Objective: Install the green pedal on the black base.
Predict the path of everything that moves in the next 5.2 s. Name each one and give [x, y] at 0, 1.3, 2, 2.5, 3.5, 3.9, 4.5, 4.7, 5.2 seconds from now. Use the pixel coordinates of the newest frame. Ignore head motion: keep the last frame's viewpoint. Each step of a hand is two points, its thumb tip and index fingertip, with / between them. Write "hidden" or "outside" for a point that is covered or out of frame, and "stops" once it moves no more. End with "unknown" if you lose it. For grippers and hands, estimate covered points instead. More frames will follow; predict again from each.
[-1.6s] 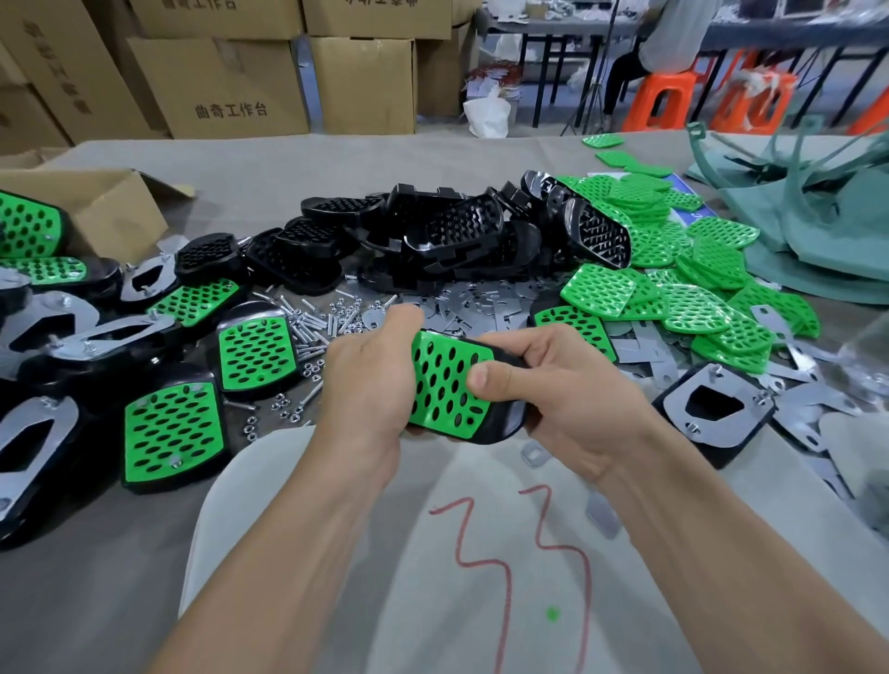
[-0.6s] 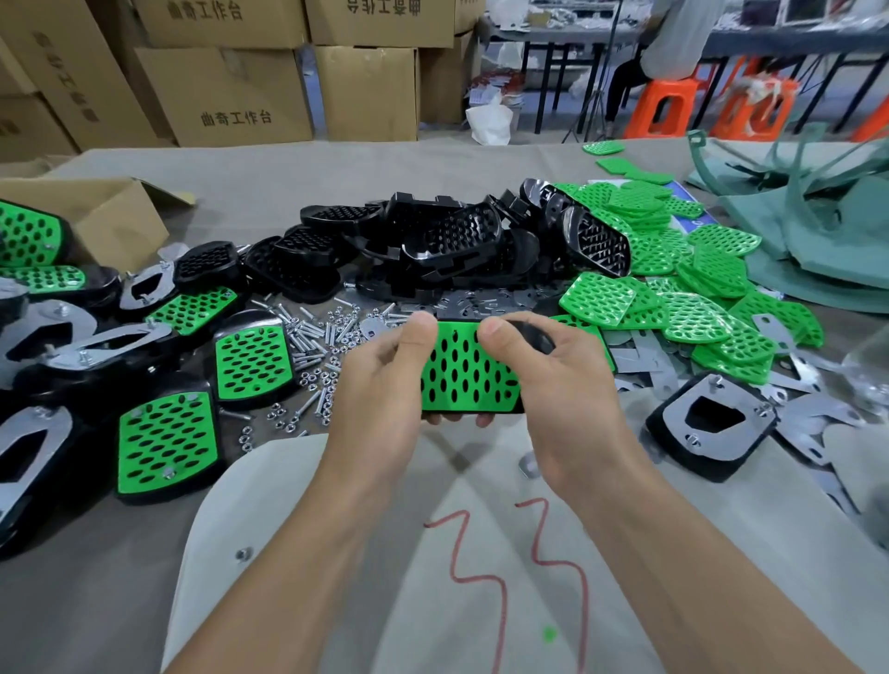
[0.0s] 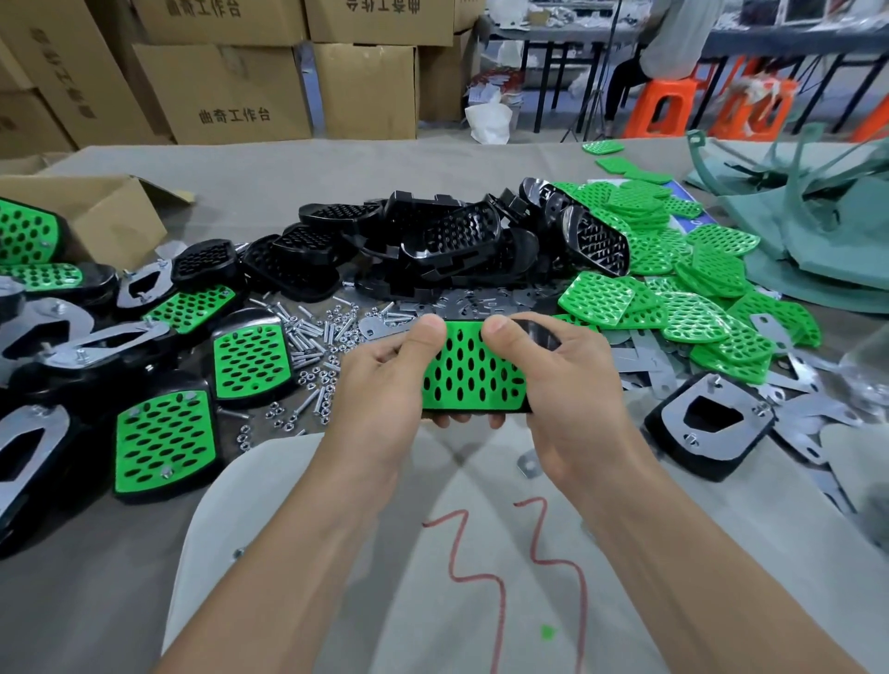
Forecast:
green perforated pedal on black base: [472, 366] [429, 392] [468, 363] [472, 394] [460, 357] [470, 338] [477, 347] [479, 353] [476, 374]
left hand: [438, 313]/[476, 355] [379, 315]/[363, 376] [453, 347]/[470, 332] [462, 360]/[478, 353] [432, 353]/[450, 342] [433, 344]/[446, 328] [449, 356]/[460, 333] [450, 372]/[457, 345] [463, 410]/[476, 358]
right hand: [486, 324]/[478, 352] [423, 343]/[463, 398] [476, 318]/[492, 350] [455, 337]/[444, 367] [491, 326]/[513, 333] [495, 318]/[476, 319] [501, 324]/[477, 332] [502, 328]/[487, 332] [493, 337]/[468, 357]

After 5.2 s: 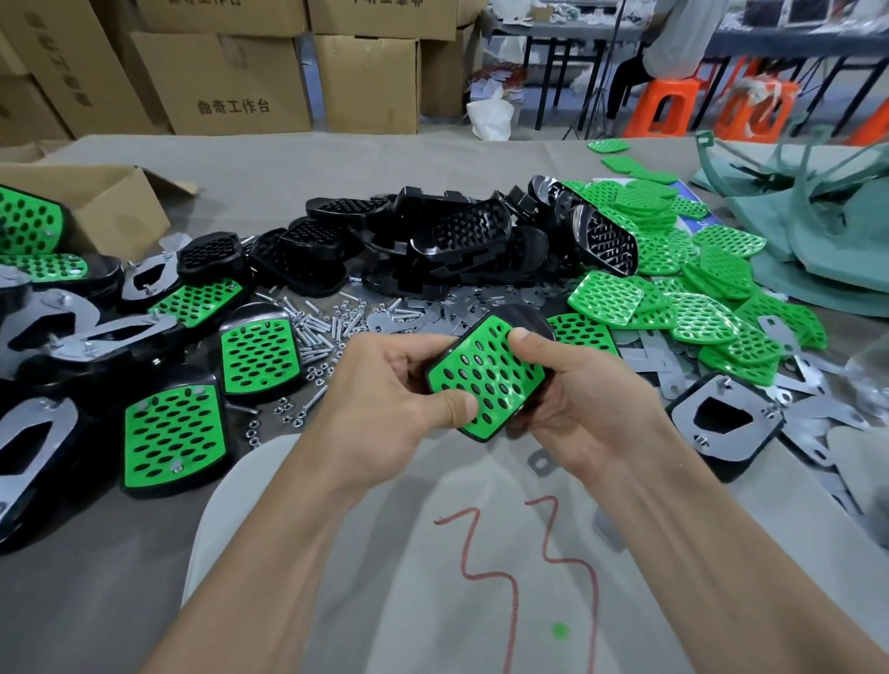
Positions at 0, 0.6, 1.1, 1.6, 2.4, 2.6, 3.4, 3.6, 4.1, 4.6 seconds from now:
green perforated pedal on black base: [488, 372] [480, 361] [464, 367] [470, 372] [467, 393] [474, 384] [466, 396] [451, 382] [449, 388] [464, 395]
left hand: [477, 408]/[489, 356] [464, 365]/[473, 353] [425, 278]/[410, 367] [428, 282]/[409, 383] [466, 319]/[435, 398] [459, 339]/[448, 387] [469, 328]/[456, 372] [453, 321]/[431, 368] [445, 329]/[420, 385] [461, 332]/[444, 385]
right hand: [504, 335]/[478, 355] [491, 331]/[481, 334] [474, 345]/[450, 355] [478, 305]/[506, 377] [469, 310]/[478, 369] [478, 307]/[510, 364] [474, 344]/[467, 376] [470, 379]/[444, 368] [469, 405]/[444, 384] [471, 347]/[458, 375]

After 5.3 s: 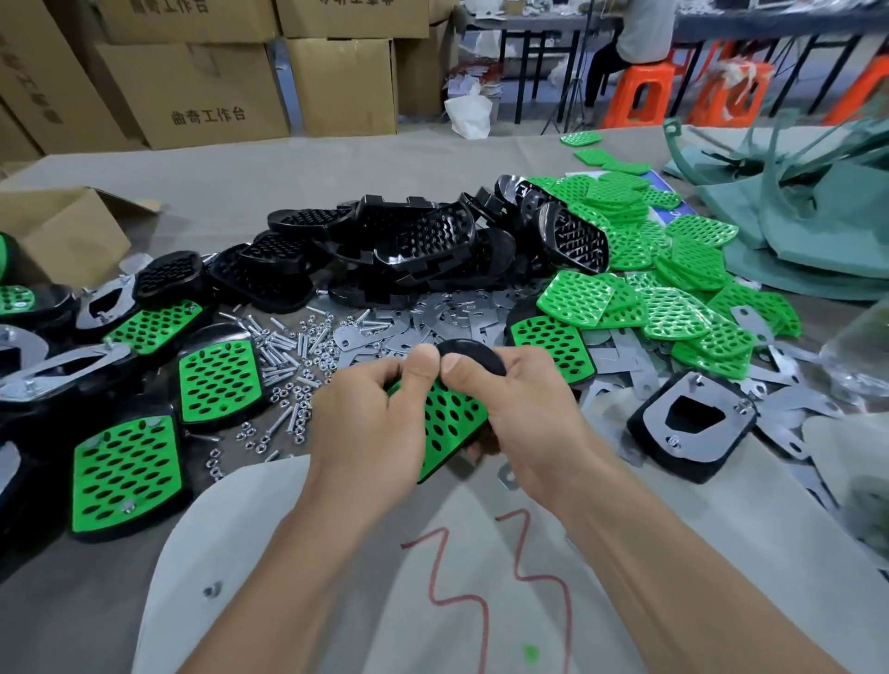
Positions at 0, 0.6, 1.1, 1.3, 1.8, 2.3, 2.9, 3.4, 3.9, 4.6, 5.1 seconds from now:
green perforated pedal on black base: [442, 410] [414, 406] [409, 408] [408, 409] [405, 404] [408, 403] [443, 371] [448, 372] [445, 369] [404, 387] [384, 400]
left hand: [427, 332]/[421, 401] [410, 332]/[374, 403] [404, 333]/[380, 416] [409, 335]/[379, 408] [406, 329]/[350, 408] [402, 328]/[363, 412] [404, 333]/[425, 356] [401, 353]/[425, 351] [403, 342]/[427, 351] [323, 302]/[335, 387] [321, 320]/[332, 391]
right hand: [438, 363]/[441, 401] [428, 410]/[409, 397] [426, 430]/[404, 400] [424, 437]/[408, 407] [411, 451]/[406, 408] [399, 468]/[404, 384] [427, 427]/[427, 371] [432, 425]/[443, 370] [430, 421]/[437, 373] [388, 450]/[385, 392] [467, 330]/[484, 347]

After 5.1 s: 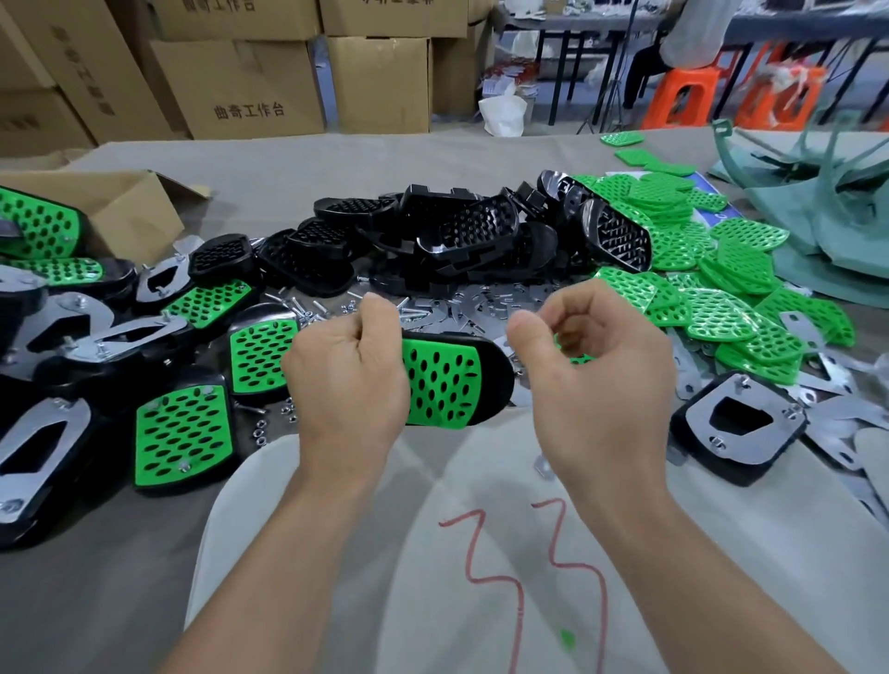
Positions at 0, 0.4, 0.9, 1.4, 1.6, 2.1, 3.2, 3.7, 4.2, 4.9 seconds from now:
green perforated pedal on black base: [428, 379] [435, 386] [452, 368] [454, 365] [475, 359] [534, 355] [468, 326] [471, 323] [481, 332] [479, 320]
left hand: [371, 299]/[379, 368] [388, 305]/[405, 354] [393, 305]/[410, 359] [393, 306]/[420, 359] [405, 305]/[429, 366] [520, 392]/[523, 394] [470, 357]/[485, 336] [478, 361]/[493, 328] [484, 388]/[495, 350] [464, 339]/[480, 320]
right hand: [516, 314]/[532, 332] [425, 354]/[460, 338] [461, 331]/[428, 339] [465, 325]/[436, 325] [476, 318]/[455, 313] [496, 345]/[510, 326] [499, 338]/[484, 315] [498, 326]/[463, 331] [499, 333]/[474, 341] [501, 324]/[474, 322]

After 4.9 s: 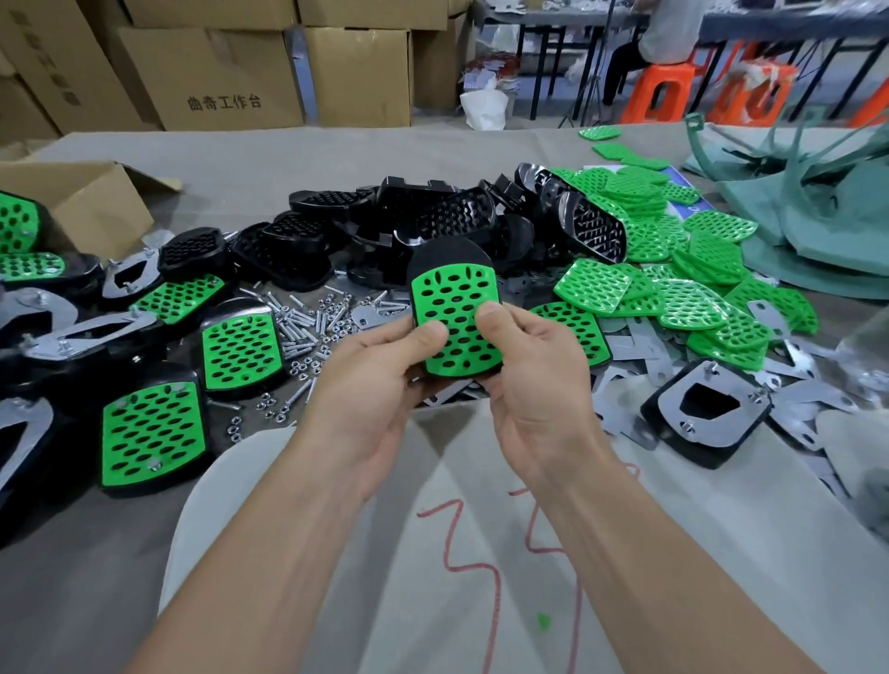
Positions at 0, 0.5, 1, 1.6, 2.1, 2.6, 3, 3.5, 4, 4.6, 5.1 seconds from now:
green perforated pedal on black base: [456, 311] [456, 319] [464, 328] [477, 322] [457, 338] [451, 340] [450, 344] [461, 347] [463, 355] [459, 352] [455, 355]
left hand: [440, 330]/[457, 312] [445, 339]/[461, 313] [456, 338]/[474, 330] [473, 336]/[485, 333] [443, 347]/[449, 301] [436, 347]/[452, 290] [429, 326]/[452, 304] [440, 334]/[463, 294] [442, 338]/[466, 311] [442, 301]/[418, 347] [441, 313]/[423, 366]
right hand: [478, 316]/[451, 314] [472, 322]/[449, 320] [471, 324]/[461, 326] [501, 299]/[474, 320] [480, 310]/[451, 330] [468, 313]/[435, 331] [467, 319]/[436, 338] [474, 302]/[446, 317] [469, 311]/[448, 334] [467, 296]/[468, 367] [460, 293]/[457, 357]

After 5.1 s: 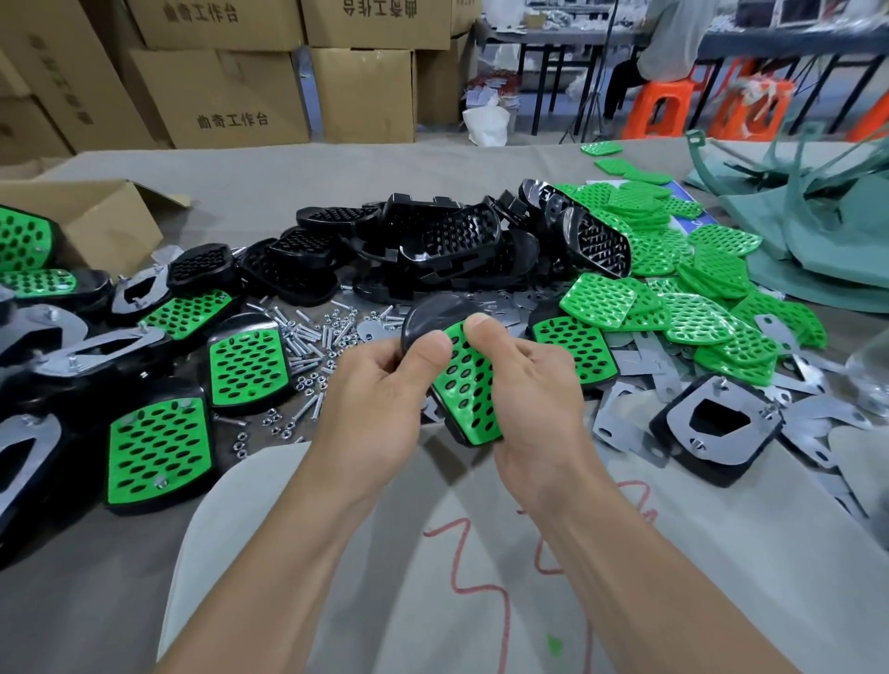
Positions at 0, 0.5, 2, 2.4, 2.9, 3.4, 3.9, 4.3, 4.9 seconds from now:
green perforated pedal on black base: [461, 371] [465, 370] [394, 401] [390, 407] [381, 399] [399, 406] [423, 396] [433, 398] [446, 390]
left hand: [447, 329]/[429, 382] [445, 336]/[442, 350] [366, 289]/[381, 361] [393, 305]/[371, 370] [373, 291]/[337, 374] [404, 302]/[359, 377] [402, 363]/[425, 353] [409, 369]/[432, 358] [411, 392]/[435, 351]
right hand: [466, 309]/[463, 373] [466, 314]/[512, 381] [419, 418]/[413, 370] [422, 428]/[406, 368] [393, 440]/[389, 376] [406, 467]/[405, 393] [438, 450]/[433, 387] [447, 451]/[449, 394] [459, 446]/[459, 388]

